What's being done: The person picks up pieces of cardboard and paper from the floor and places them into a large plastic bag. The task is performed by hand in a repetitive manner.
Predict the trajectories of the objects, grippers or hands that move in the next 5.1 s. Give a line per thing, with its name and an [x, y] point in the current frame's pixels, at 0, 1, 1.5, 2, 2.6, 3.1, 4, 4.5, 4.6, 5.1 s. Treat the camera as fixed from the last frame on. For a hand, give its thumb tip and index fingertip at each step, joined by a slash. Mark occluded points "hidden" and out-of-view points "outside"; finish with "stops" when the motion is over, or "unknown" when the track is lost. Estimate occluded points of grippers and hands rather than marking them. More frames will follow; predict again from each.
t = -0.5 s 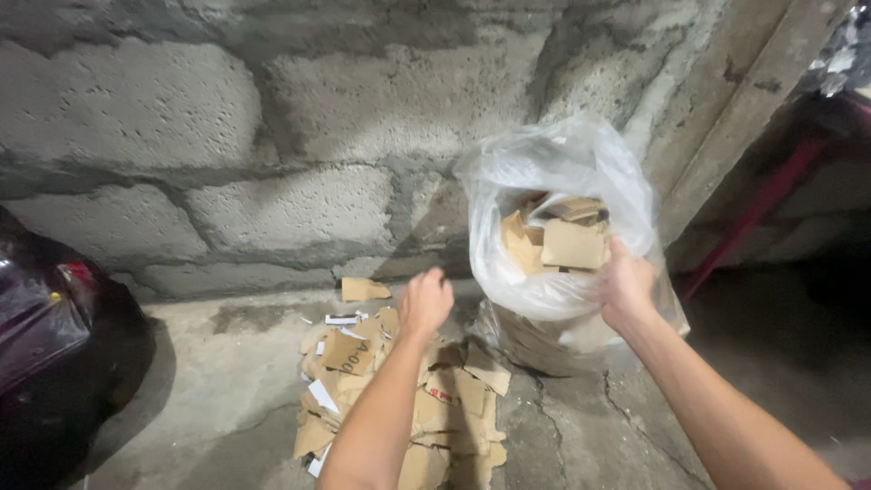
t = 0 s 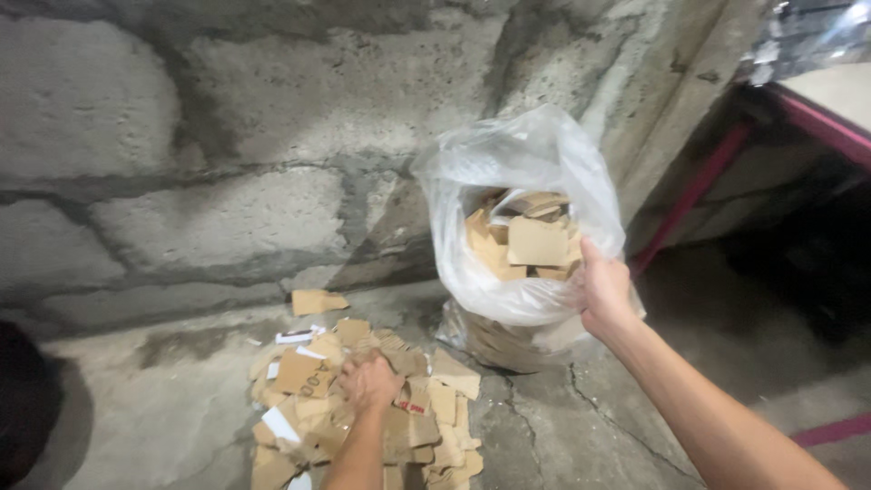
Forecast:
handful of brown cardboard pieces: [374, 388] [537, 207] [516, 251] stops
pile of torn cardboard and paper scraps: [365, 415] [365, 415] [365, 415] [357, 419] [344, 400] [340, 394] [338, 333] [335, 332] [338, 333] [331, 338]
left hand: [402, 376]/[372, 350] [549, 224]/[512, 201] [447, 237]/[443, 237] [399, 484]/[436, 436] [409, 393]/[426, 356] [350, 362]/[361, 338] [377, 423]/[376, 381] [368, 411]/[385, 361] [363, 407]/[385, 360] [378, 384]/[381, 368]
right hand: [587, 240]/[579, 248] [615, 235]/[602, 245] [590, 233]/[580, 240] [560, 245]/[554, 254] [531, 257]/[591, 203] [410, 333]/[424, 281] [390, 396]/[422, 356] [430, 396]/[473, 382] [427, 399]/[467, 385] [440, 372]/[454, 353]

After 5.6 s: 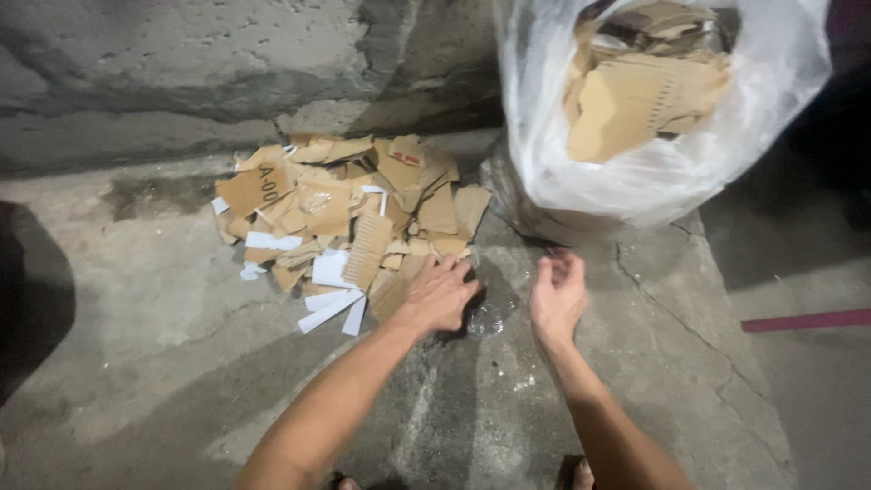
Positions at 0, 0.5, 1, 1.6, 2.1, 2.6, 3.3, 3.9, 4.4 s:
large translucent plastic bag: [640, 109] [640, 109] [653, 84] [613, 118] stops
crumpled clear plastic scrap: [485, 317] [465, 267] [343, 143] outside hidden hidden hidden hidden hidden
left hand: [456, 312]/[474, 290] [447, 250]/[452, 245] [351, 129]/[341, 124] outside unknown
right hand: [545, 260]/[559, 251] [644, 190]/[657, 195] [573, 104]/[687, 94] outside outside [226, 27]/outside [657, 57]/outside [676, 139]/[749, 123] [686, 150]/[698, 125]

